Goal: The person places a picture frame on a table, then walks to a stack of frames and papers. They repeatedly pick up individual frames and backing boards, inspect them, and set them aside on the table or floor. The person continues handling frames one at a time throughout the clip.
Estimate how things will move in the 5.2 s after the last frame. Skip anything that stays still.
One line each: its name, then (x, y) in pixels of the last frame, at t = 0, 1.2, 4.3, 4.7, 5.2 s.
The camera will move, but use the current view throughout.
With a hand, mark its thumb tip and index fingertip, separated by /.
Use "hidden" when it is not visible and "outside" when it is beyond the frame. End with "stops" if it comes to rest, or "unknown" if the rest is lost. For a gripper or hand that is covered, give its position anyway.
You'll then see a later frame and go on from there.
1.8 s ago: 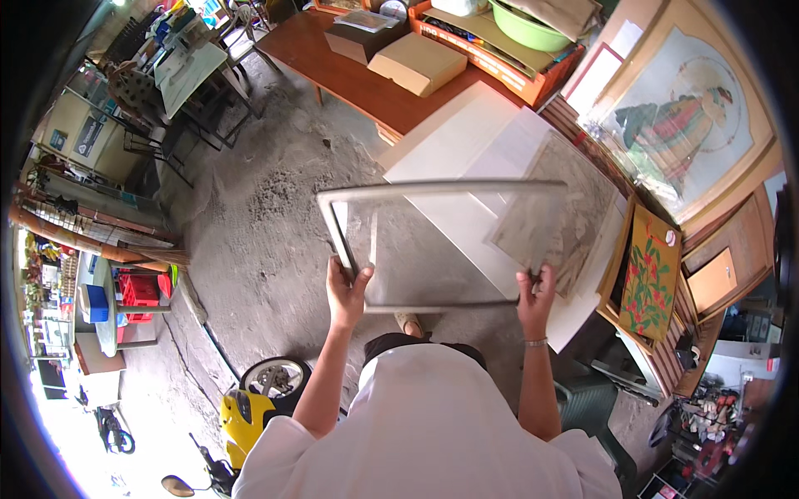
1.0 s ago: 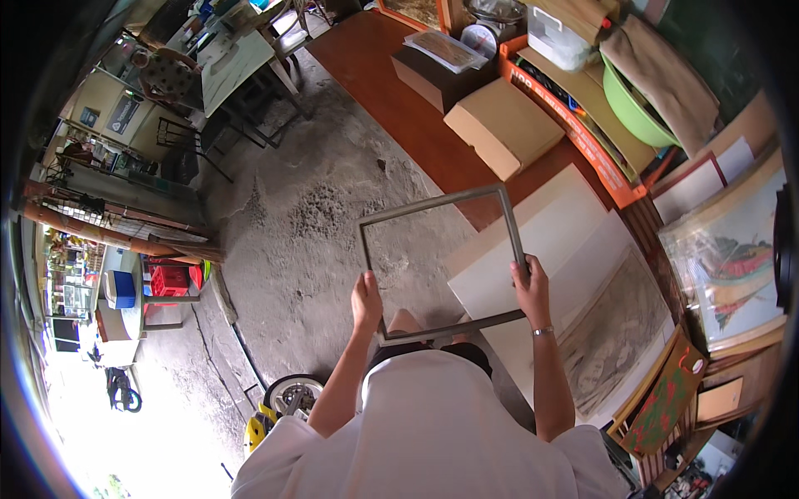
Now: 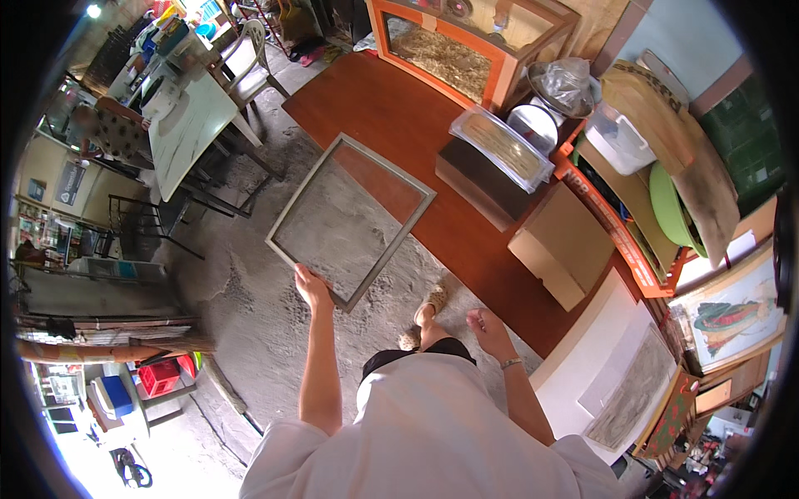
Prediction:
gray metal picture frame: (351, 221) (387, 143) hidden hidden hidden
left hand: (296, 263)/(310, 272) (347, 164)/(344, 179) (657, 466)/(655, 463) (707, 392)/(706, 384) (709, 367)/(710, 357)
right hand: (468, 318)/(470, 314) (399, 363)/(400, 367) unknown

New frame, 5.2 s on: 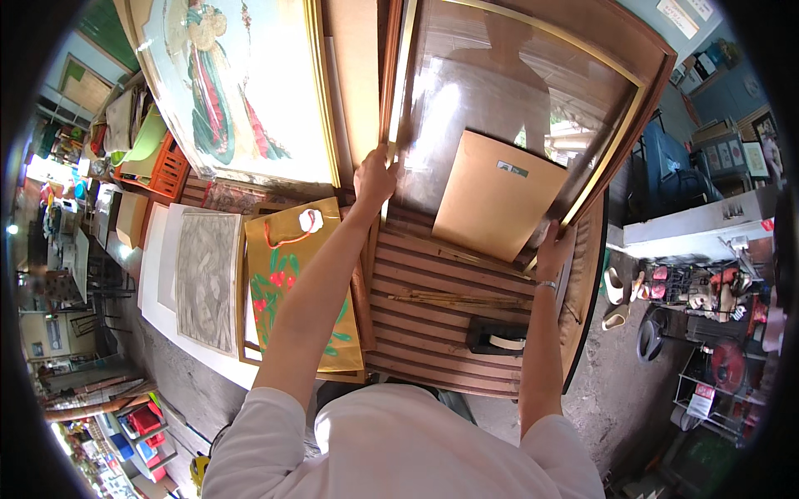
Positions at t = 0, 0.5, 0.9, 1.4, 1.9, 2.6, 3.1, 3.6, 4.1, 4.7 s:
thin gold frame with missing side: (506, 125) (517, 109) (519, 119) (504, 129) (501, 150) stops
dark green plastic chair: (452, 402) (452, 402) (452, 402) (452, 402) (452, 402) (425, 461) (388, 478) (422, 497) (502, 479) (773, 182)
left hand: (400, 165)/(384, 151) (391, 187)/(379, 181) (390, 190)/(378, 179) (396, 165)/(387, 153) (365, 277)/(364, 269) outside/(407, 493) outside outside (687, 497)/outside (753, 381)/(744, 401)
right hand: (555, 218)/(560, 223) (574, 236)/(577, 231) (566, 238)/(561, 235) (558, 214)/(567, 212) (564, 381)/(572, 374) outside outside outside (593, 457)/(598, 452) (651, 359)/(653, 351)

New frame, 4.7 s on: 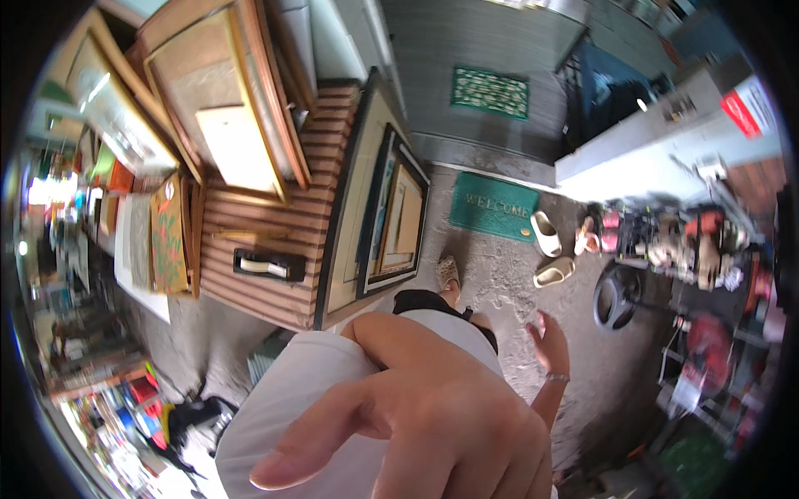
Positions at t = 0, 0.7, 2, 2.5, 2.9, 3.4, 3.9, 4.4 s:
thin gold frame with missing side: (218, 110) (218, 110) (218, 110) (220, 128) (228, 154) (230, 171) (233, 175) (226, 156)
stack of large wooden frames: (237, 94) (237, 94) (253, 89) (218, 92) (209, 119) (199, 133) (192, 146) (210, 122)
white and tan backing board: hidden hidden hidden outside outside outside (219, 6) outside
left hand: (276, 484)/outside (407, 69)/(417, 92) outside outside outside/(183, 9) outside/(178, 16) outside/(170, 26) outside/(174, 19)
right hand: (528, 325)/(539, 313) (344, 61)/(328, 45) (268, 26)/(263, 6) (250, 35)/(240, 10) (265, 24)/outside (225, 37)/(226, 16) (240, 29)/(241, 22) outside

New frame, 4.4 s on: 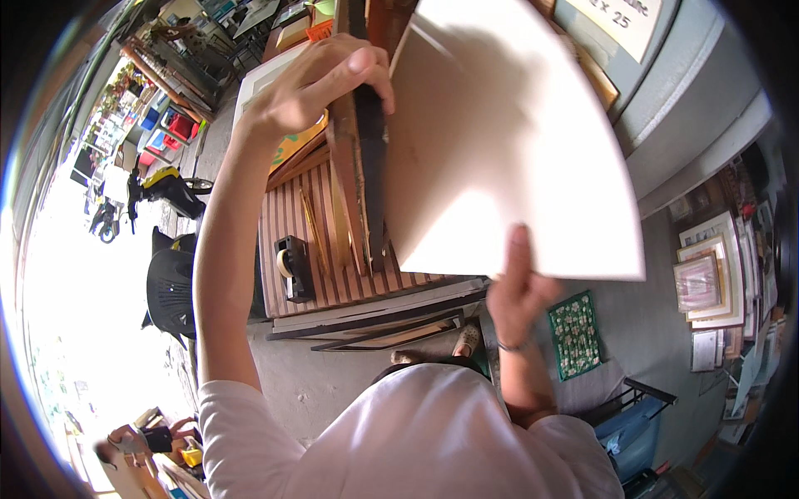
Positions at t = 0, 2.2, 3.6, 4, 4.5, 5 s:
thin gold frame with missing side: (341, 206) (346, 161) (350, 127) (338, 198) (331, 213) (327, 217)
stack of large wooden frames: (365, 162) (399, 126) (406, 91) (365, 166) (351, 176) (342, 174)
white and tan backing board: (506, 150) hidden (265, 376) stops
small white and brown backing board: hidden hidden hidden (381, 165) (386, 146) (387, 131)
left hand: (361, 62)/(377, 97) (489, 41)/(484, 42) (460, 71)/(449, 76) (357, 76)/(360, 96) (328, 80)/(345, 103) (324, 78)/(340, 98)

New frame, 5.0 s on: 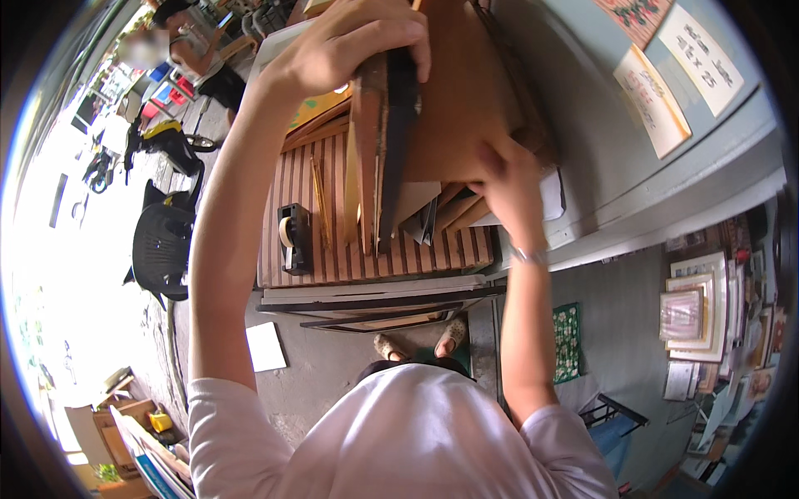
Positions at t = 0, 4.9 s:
small white and brown backing board: (456, 106) (332, 301)
right hand: (475, 149)/(474, 147) (365, 331)/(358, 336)

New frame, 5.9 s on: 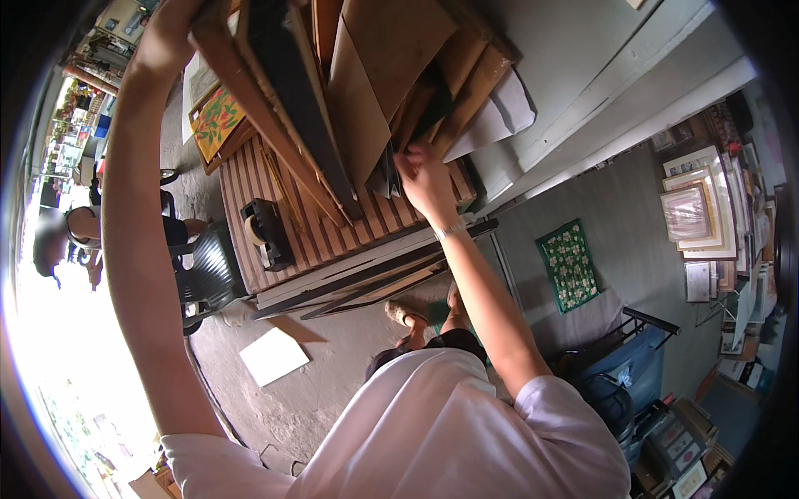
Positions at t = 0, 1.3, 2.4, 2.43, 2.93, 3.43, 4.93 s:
thin gold frame with missing side: (277, 168) (275, 193) (259, 187) (260, 187) (269, 206) (253, 180) hidden
stack of large wooden frames: (287, 106) (282, 113) (271, 133) (272, 133) (261, 130) (268, 128) hidden
white and tan backing board: (356, 112) (587, 167) (249, 369) stops
brown cardboard sheet: (399, 50) (399, 50) (399, 50) (399, 50) (324, 60) (569, 101) (367, 380)
left hand: outside outside outside/(269, 6) stops
right hand: (392, 150)/(403, 151) (662, 329)/(664, 321) (411, 124)/(436, 101) (405, 108)/(433, 87) (348, 56)/(369, 59) (698, 270)/(701, 242) (416, 391)/(387, 393)

